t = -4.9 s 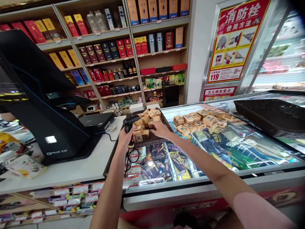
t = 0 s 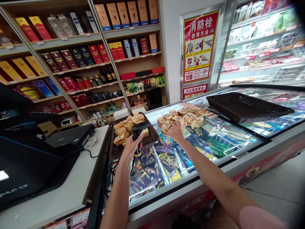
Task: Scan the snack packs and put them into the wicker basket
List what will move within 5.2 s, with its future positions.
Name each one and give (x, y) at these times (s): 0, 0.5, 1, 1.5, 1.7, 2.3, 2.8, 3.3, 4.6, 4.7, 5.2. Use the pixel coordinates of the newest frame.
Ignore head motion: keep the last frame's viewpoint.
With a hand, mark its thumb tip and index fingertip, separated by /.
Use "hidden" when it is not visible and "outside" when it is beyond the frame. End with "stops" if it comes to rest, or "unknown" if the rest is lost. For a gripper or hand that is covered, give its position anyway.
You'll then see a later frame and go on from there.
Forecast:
black handheld barcode scanner: (139, 128) (111, 135) (106, 139) (126, 116) (133, 115) (138, 116) (135, 115) (129, 117) (134, 119) (137, 119) (136, 117)
tan wrapped snack pack: hidden hidden (122, 140) (150, 121) (150, 115) (152, 116) (196, 107) hidden hidden hidden hidden
left hand: (145, 134)/(140, 139) (119, 137)/(117, 142) (114, 140)/(113, 146) (132, 121)/(128, 126) (138, 119)/(134, 123) (143, 121)/(138, 125) (141, 120)/(136, 124) (135, 121)/(129, 125) (139, 123)/(135, 127) stops
right hand: (166, 130)/(168, 122) (147, 134)/(147, 130) (121, 146)/(121, 136) (153, 126)/(152, 118) (154, 119)/(154, 112) (154, 120)/(154, 113) (191, 108)/(200, 104) (193, 115)/(198, 110) (157, 122)/(157, 115) (158, 121)/(158, 114) (156, 119)/(157, 113)

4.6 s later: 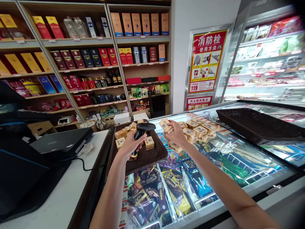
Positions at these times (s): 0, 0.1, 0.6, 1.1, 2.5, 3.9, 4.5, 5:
black handheld barcode scanner: (143, 128) (147, 129) (146, 126) (143, 125) (141, 128) (130, 127) (132, 126) (143, 126)
tan wrapped snack pack: (166, 125) (167, 125) (164, 124) (202, 116) hidden hidden hidden hidden
tan wrapped snack pack: (149, 142) (149, 142) (149, 142) (149, 142) (163, 133) hidden hidden hidden
tan wrapped snack pack: hidden hidden hidden hidden (131, 155) (131, 155) (139, 153) (171, 121)
left hand: (149, 135)/(143, 138) (152, 135)/(145, 139) (152, 134)/(145, 138) (149, 132)/(142, 137) (147, 136)/(140, 139) (137, 133)/(130, 137) (139, 133)/(132, 137) (148, 134)/(141, 137)
right hand: (167, 133)/(167, 126) (168, 132)/(169, 124) (166, 130)/(167, 123) (202, 113)/(207, 112) (162, 141)/(163, 126) (166, 129)/(169, 123) (140, 155)/(140, 146) (172, 119)/(169, 118)

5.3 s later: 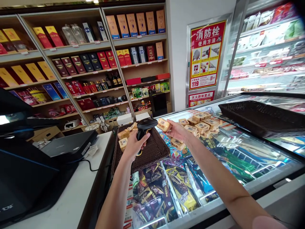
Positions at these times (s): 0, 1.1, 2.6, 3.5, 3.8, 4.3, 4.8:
black handheld barcode scanner: (145, 125) (132, 124) (148, 128) (145, 127) (144, 127) (126, 128) (129, 128)
tan wrapped snack pack: hidden hidden (166, 125) (178, 123) (185, 118) hidden hidden
left hand: (152, 134)/(145, 136) (139, 131)/(133, 136) (154, 136)/(149, 138) (150, 135)/(144, 136) (149, 135)/(143, 137) (133, 133)/(129, 136) (136, 134)/(130, 138)
right hand: (167, 120)/(163, 121) (196, 114)/(199, 109) (167, 125)/(171, 125) (173, 125)/(178, 120) (181, 120)/(188, 115) (143, 140)/(146, 131) (145, 142)/(146, 131)

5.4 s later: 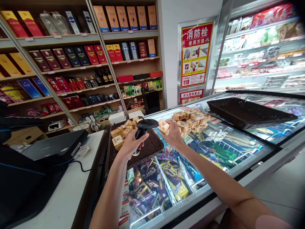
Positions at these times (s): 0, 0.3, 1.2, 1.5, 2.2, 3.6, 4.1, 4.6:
black handheld barcode scanner: (145, 125) (146, 126) (121, 124) (110, 126) (127, 125) (141, 128) (102, 131) (106, 128)
tan wrapped snack pack: hidden hidden hidden (136, 126) (153, 126) (170, 121) hidden hidden
tan wrapped snack pack: hidden hidden hidden hidden hidden hidden (113, 145) (118, 141)
left hand: (151, 134)/(145, 136) (151, 134)/(145, 137) (129, 131)/(122, 135) (118, 131)/(114, 136) (133, 131)/(128, 135) (145, 136)/(139, 139) (111, 135)/(106, 141) (115, 134)/(110, 139)
right hand: (163, 132)/(165, 122) (168, 129)/(171, 120) (170, 124)/(169, 119) (134, 134)/(133, 126) (149, 134)/(154, 120) (165, 125)/(172, 118) (134, 139)/(136, 132) (123, 145)/(126, 137)

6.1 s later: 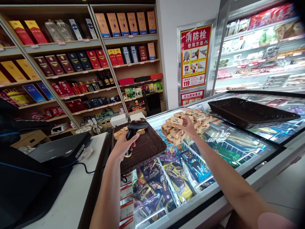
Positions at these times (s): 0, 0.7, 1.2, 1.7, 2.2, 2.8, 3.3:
black handheld barcode scanner: (135, 127) (115, 128) (110, 130) (123, 128) (143, 130) (138, 128) (110, 130)
tan wrapped snack pack: hidden (121, 149) (121, 151) (148, 135) (163, 129) (176, 117) (175, 119)
left hand: (141, 134)/(135, 138) (123, 134)/(118, 139) (118, 135)/(113, 140) (130, 134)/(125, 138) (147, 139)/(142, 141) (143, 137)/(139, 139) (118, 134)/(114, 140)
right hand: (177, 125)/(180, 119) (169, 128)/(165, 125) (128, 157)/(124, 147) (154, 129)/(152, 132) (166, 125)/(163, 125) (174, 121)/(178, 116) (145, 133)/(145, 126)

